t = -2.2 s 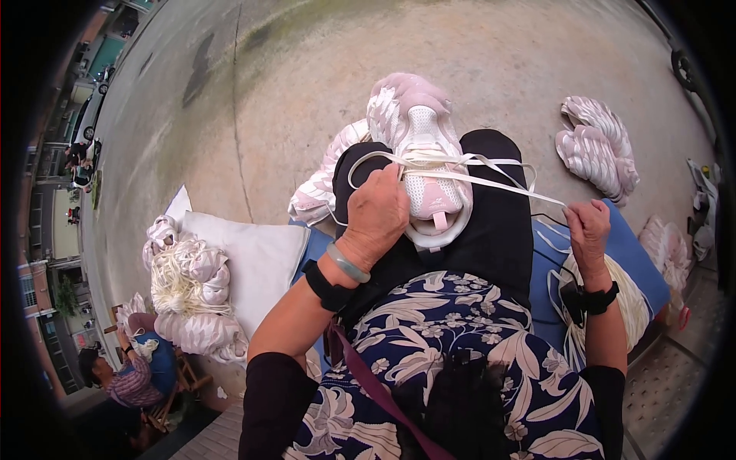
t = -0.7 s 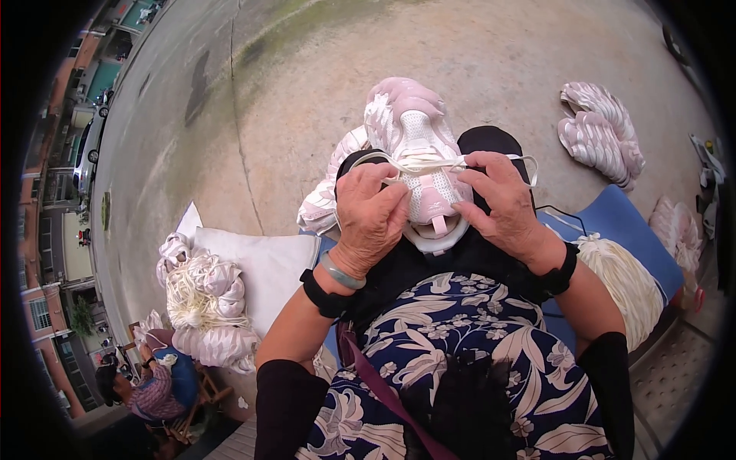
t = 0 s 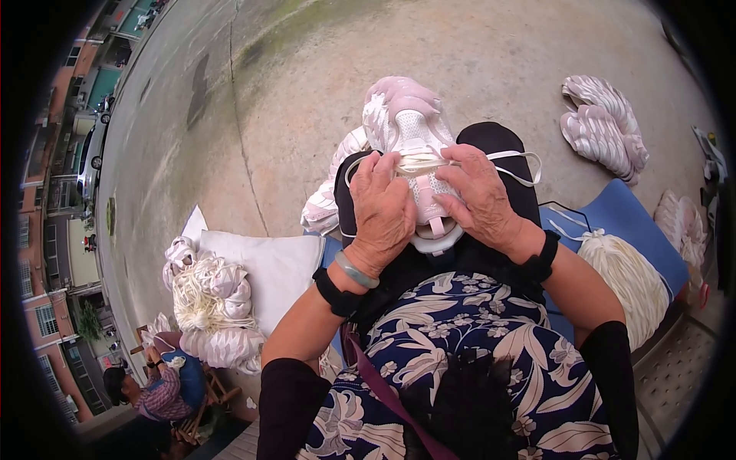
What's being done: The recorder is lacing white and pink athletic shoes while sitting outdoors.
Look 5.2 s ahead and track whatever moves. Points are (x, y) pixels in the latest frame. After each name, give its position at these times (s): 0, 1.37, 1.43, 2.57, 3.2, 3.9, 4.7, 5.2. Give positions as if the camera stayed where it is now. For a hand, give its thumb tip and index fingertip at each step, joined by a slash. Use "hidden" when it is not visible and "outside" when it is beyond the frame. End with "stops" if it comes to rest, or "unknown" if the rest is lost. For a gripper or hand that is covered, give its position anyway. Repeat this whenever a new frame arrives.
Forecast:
white flat shoelace: (421, 162) (423, 161) (424, 161) (420, 162) (438, 165) (436, 165) (435, 171) (429, 168)
left hand: (405, 190)/(404, 187) (417, 184)/(417, 178) (416, 187)/(415, 180) (415, 186)/(414, 179) (404, 187)/(399, 167) (395, 170)/(401, 155) (371, 159)/(380, 154) (381, 187)/(378, 178)
right hand: (443, 199)/(444, 175) (446, 178)/(443, 172) (447, 178)/(443, 172) (441, 181)/(437, 176) (528, 165)/(530, 161) (476, 187)/(467, 171) (624, 188)/(624, 180) (550, 196)/(548, 179)

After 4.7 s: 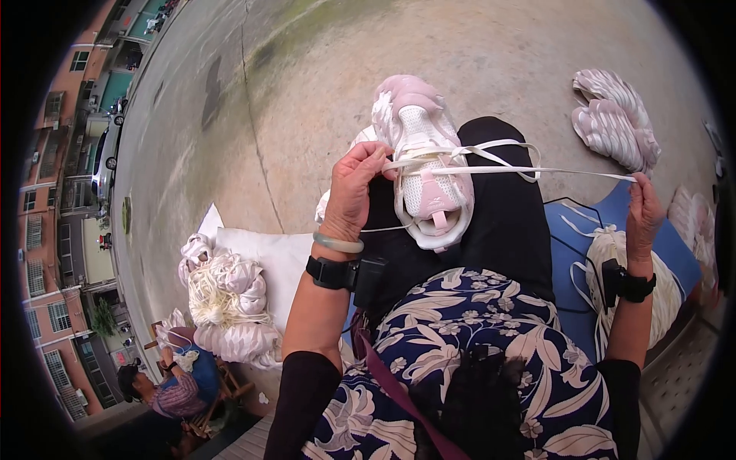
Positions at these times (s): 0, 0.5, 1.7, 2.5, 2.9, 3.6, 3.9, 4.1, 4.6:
left hand: (378, 154)/(387, 149) (389, 181)/(387, 172) (407, 190)/(407, 184) (393, 168)/(396, 145) (404, 184)/(406, 160) (412, 179)/(419, 167) (439, 173)/(441, 166) (442, 171)/(439, 169) (451, 173)/(451, 170)
right hand: (634, 182)/(634, 174) (559, 189)/(556, 172) (481, 172)/(486, 179) (487, 179)/(484, 183) (512, 159)/(508, 153) (487, 199)/(493, 161) (456, 195)/(463, 157) (461, 188)/(464, 166) (465, 179)/(455, 160)

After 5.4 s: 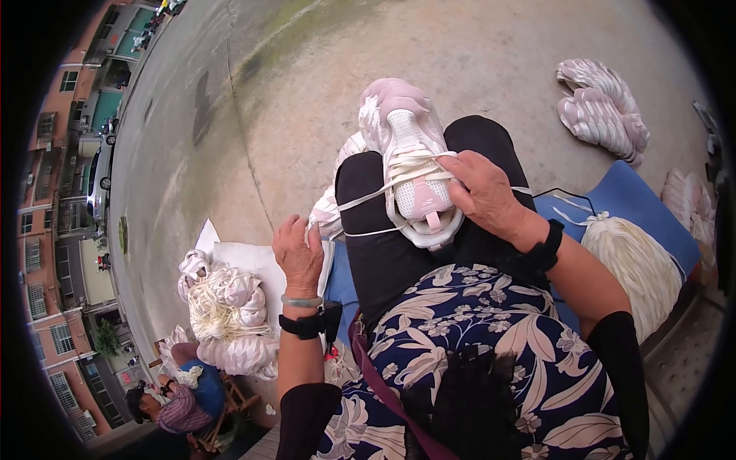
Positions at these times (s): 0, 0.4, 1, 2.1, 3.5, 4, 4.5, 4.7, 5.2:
white flat shoelace: (412, 170) (416, 166) (413, 165) (407, 174) (434, 167) (435, 166) (432, 162) (433, 164) (420, 151)
left hand: (313, 228)/(306, 220) (391, 187)/(384, 180) (387, 187)/(380, 197) (332, 218)/(327, 225) (396, 190)/(395, 189) (398, 193)/(396, 189) (481, 193)/(484, 182) (477, 191)/(480, 184) (410, 113)/(422, 119)
right hand: (453, 185)/(443, 162) (449, 162)/(451, 156) (433, 178)/(443, 165) (426, 149)/(428, 147) unknown

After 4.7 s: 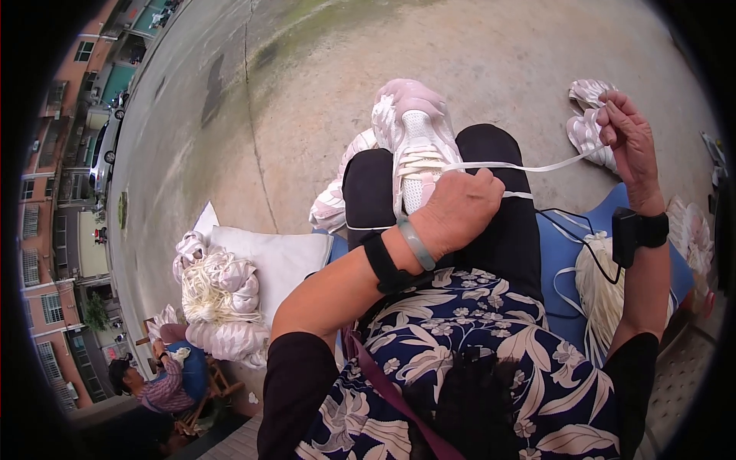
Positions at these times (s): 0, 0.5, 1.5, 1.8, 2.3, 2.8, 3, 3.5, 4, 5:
white and pink sneaker: (420, 161) (427, 165) (410, 124) (420, 161) (419, 164) (419, 163) (418, 164) (418, 166) (420, 167) (427, 157)
white flat shoelace: (443, 167) (434, 153) (490, 173) (437, 176) (434, 184) (430, 181) (429, 182) (431, 181) (431, 186) (443, 179)
left hand: (482, 198)/(486, 191) (430, 115)/(440, 122) (474, 151)/(485, 131) (410, 183)/(417, 167) (412, 190)/(409, 179) (408, 186)/(410, 178) (406, 186)/(409, 177) (408, 185)/(408, 178) (410, 181)/(409, 177) (423, 177)/(419, 174)
right hand: (609, 105)/(596, 95) (457, 164)/(451, 160) (432, 178)/(426, 165) (439, 182)/(438, 173) (434, 178)/(434, 179) (440, 178)/(438, 177) (435, 180)/(434, 178) (442, 179)/(439, 178) (435, 178)/(436, 179) (443, 176)/(445, 172)

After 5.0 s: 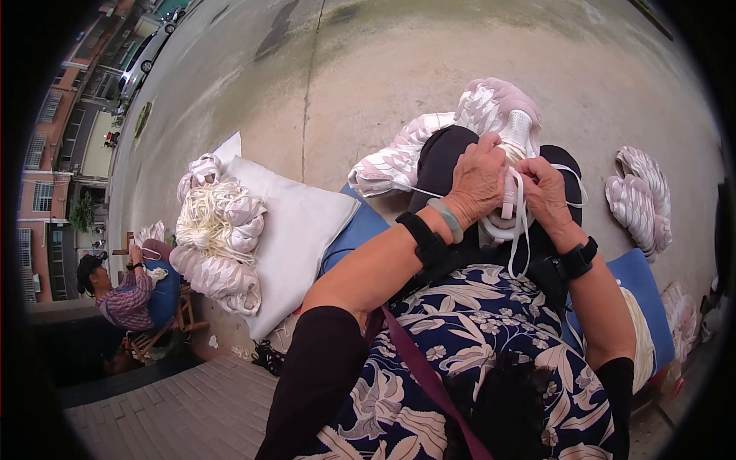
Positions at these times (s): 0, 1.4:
left hand: (501, 167)/(498, 164) (353, 145)/(356, 140)
right hand: (516, 174)/(517, 172) (559, 205)/(555, 196)

